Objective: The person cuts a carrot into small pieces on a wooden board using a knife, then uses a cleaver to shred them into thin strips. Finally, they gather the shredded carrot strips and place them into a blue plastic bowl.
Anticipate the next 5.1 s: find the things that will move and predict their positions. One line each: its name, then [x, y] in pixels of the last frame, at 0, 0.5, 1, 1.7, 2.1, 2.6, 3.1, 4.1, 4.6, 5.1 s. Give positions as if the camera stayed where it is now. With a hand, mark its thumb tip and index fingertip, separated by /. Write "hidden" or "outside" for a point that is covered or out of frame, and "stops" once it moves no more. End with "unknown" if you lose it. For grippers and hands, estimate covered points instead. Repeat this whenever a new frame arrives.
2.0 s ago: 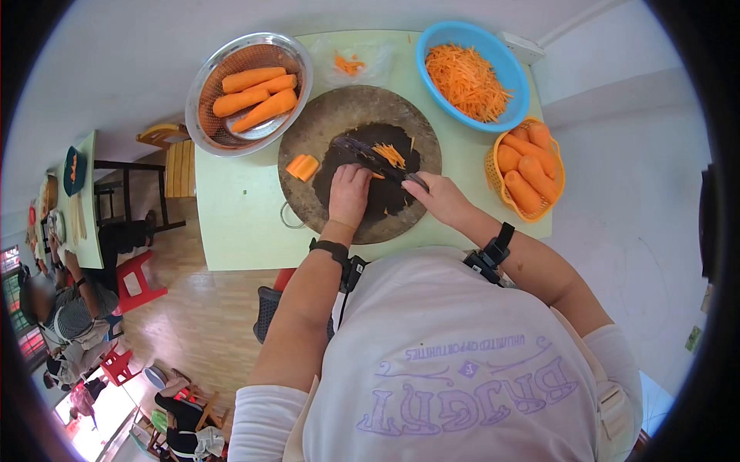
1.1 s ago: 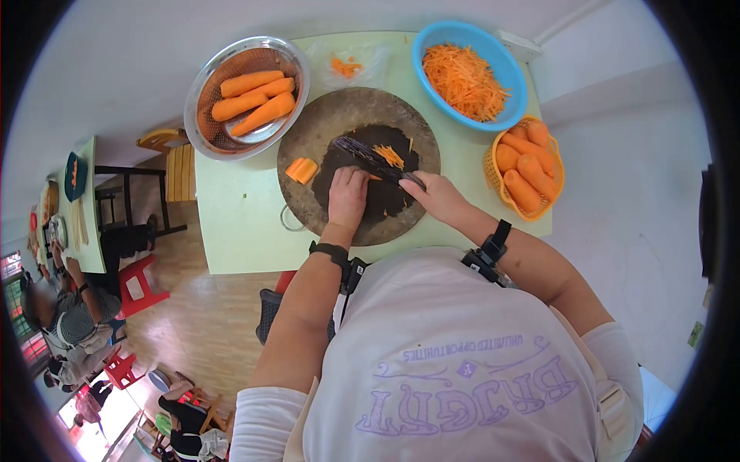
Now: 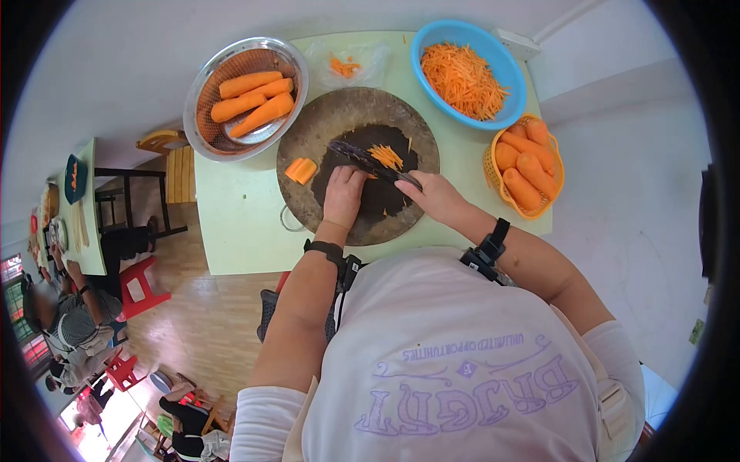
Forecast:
dark metal cleaver: [370, 162] [369, 164] [371, 159] [364, 162] [368, 158] [366, 166] [368, 163] [404, 126] [456, 117] [526, 130]
bunch of thin carrot strips: [386, 156] [386, 156] [386, 156] [386, 156] [386, 156] [386, 156] [386, 156] [394, 164] [401, 162] [374, 133]
left hand: [363, 179]/[363, 174] [364, 178]/[364, 174] [363, 178]/[363, 175] [364, 177]/[363, 174] [363, 179]/[364, 176] [362, 179]/[363, 175] [361, 179]/[362, 175] [374, 165]/[374, 159] [383, 161]/[388, 156] [371, 145]/[367, 147]
right hand: [398, 185]/[406, 187] [397, 185]/[405, 183] [398, 182]/[404, 185] [391, 184]/[399, 180] [396, 183]/[402, 183] [391, 185]/[398, 180] [395, 184]/[401, 182] [437, 161]/[440, 172] [483, 160]/[466, 175] [543, 175]/[513, 184]

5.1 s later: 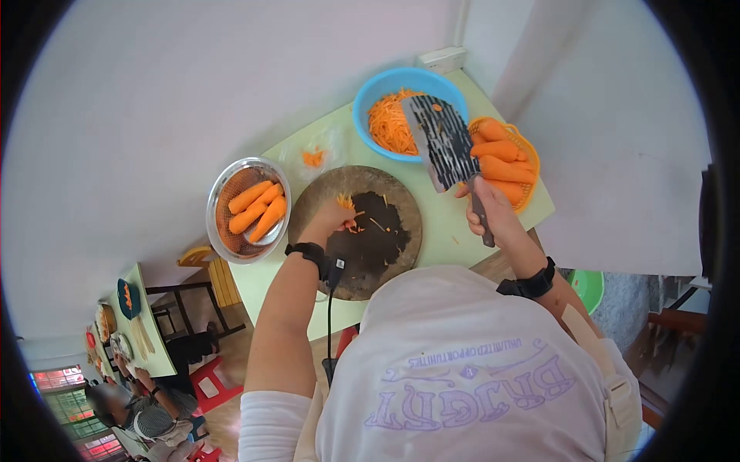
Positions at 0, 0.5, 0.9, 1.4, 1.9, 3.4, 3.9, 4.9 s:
dark metal cleaver: [445, 147] [504, 152] [412, 199] [390, 251] [403, 194] [428, 141] [433, 145] [424, 205]
bunch of thin carrot strips: [346, 206] [384, 125] hidden hidden hidden hidden hidden hidden
left hand: [354, 214]/[352, 216] [382, 106]/[362, 99] [325, 186]/[324, 180] [311, 255]/[307, 249] [357, 226]/[353, 217] [420, 139]/[408, 95] [439, 134]/[444, 94] [362, 223]/[362, 215]
right hand: [477, 176]/[460, 197] [527, 187]/[505, 202] [446, 218]/[450, 226] [418, 253]/[429, 247] [427, 210]/[438, 214] [455, 164]/[462, 143] [470, 164]/[477, 149] [453, 217]/[452, 230]

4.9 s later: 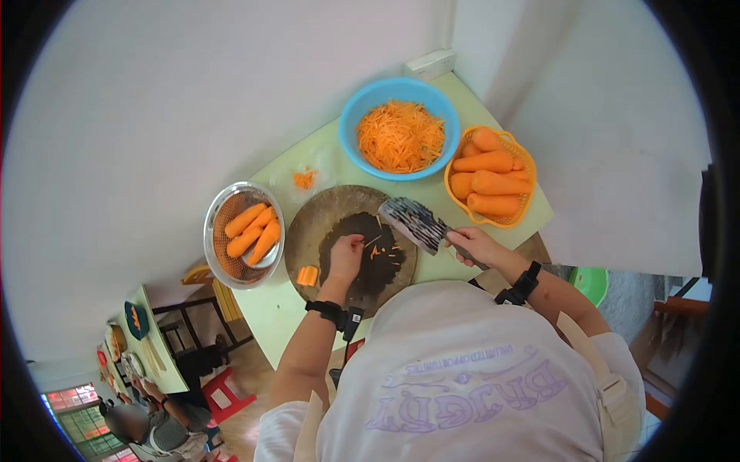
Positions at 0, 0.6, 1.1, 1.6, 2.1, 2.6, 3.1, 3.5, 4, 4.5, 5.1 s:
dark metal cleaver: [417, 225] [409, 237] [402, 216] [462, 129] [426, 145] [387, 173] [357, 238] [365, 250] [374, 246] [366, 248] [364, 248]
stack of carrot slices: [308, 276] [308, 276] [308, 276] [308, 276] [308, 276] [309, 274] [350, 257] [358, 264] [363, 252] stops
left hand: [357, 244]/[357, 235] [388, 246]/[372, 228] [397, 209]/[369, 190] [365, 186]/[361, 173] [357, 240]/[355, 235] [307, 269]/[291, 260] [345, 262]/[341, 255] [354, 278]/[351, 268] [364, 261]/[361, 253] stops
right hand: [447, 237]/[447, 249] [438, 243]/[436, 259] [421, 235]/[419, 252] [489, 167]/[477, 177] [461, 178]/[447, 193] [422, 199]/[415, 213] [391, 248]/[403, 249] [394, 260]/[407, 254] [397, 258]/[408, 253] [387, 257]/[397, 250] [389, 259]/[397, 253]

